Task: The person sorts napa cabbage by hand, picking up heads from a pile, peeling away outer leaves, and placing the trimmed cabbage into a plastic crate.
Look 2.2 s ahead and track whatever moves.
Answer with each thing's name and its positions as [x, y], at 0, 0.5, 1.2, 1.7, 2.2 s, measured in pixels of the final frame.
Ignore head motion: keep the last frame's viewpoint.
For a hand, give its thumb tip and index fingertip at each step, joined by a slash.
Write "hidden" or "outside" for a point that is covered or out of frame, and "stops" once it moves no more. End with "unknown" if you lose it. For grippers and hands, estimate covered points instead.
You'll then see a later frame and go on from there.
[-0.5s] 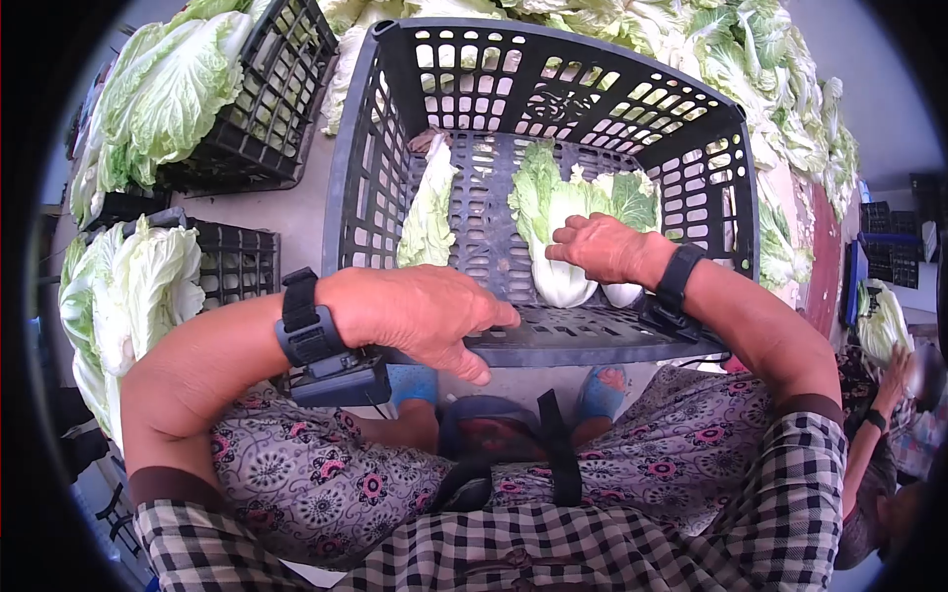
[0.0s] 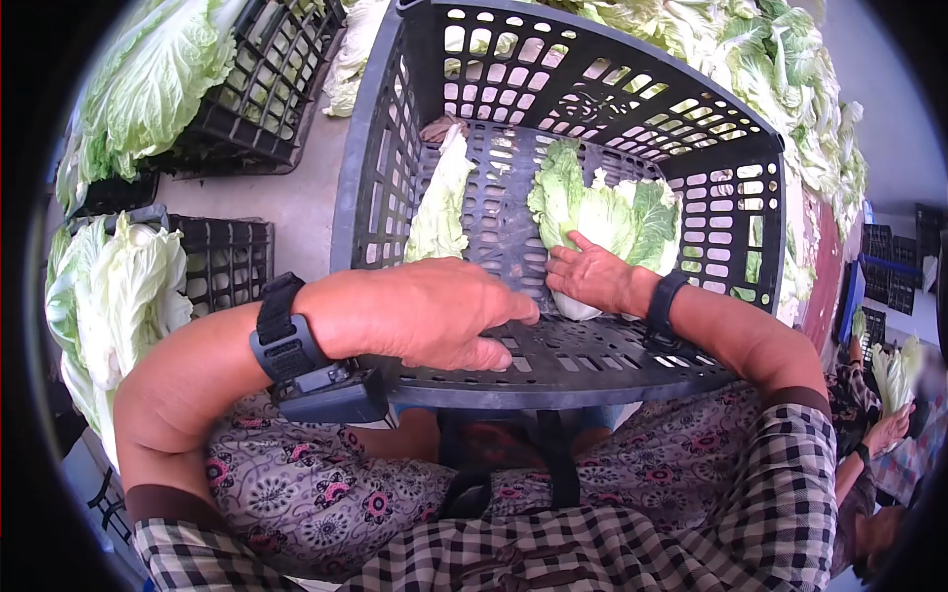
napa cabbage head: [578, 240] [637, 214] [720, 248] [734, 210] [796, 195]
left hand: [501, 365]/[520, 319] [577, 279]/[578, 151] [735, 220]/[714, 189] [737, 246]/[697, 71] [841, 155]/[783, 86]
right hand: [575, 286]/[551, 280] [661, 197]/[649, 156] [794, 198]/[742, 168] [781, 216]/[754, 111] [859, 290]/[773, 109]

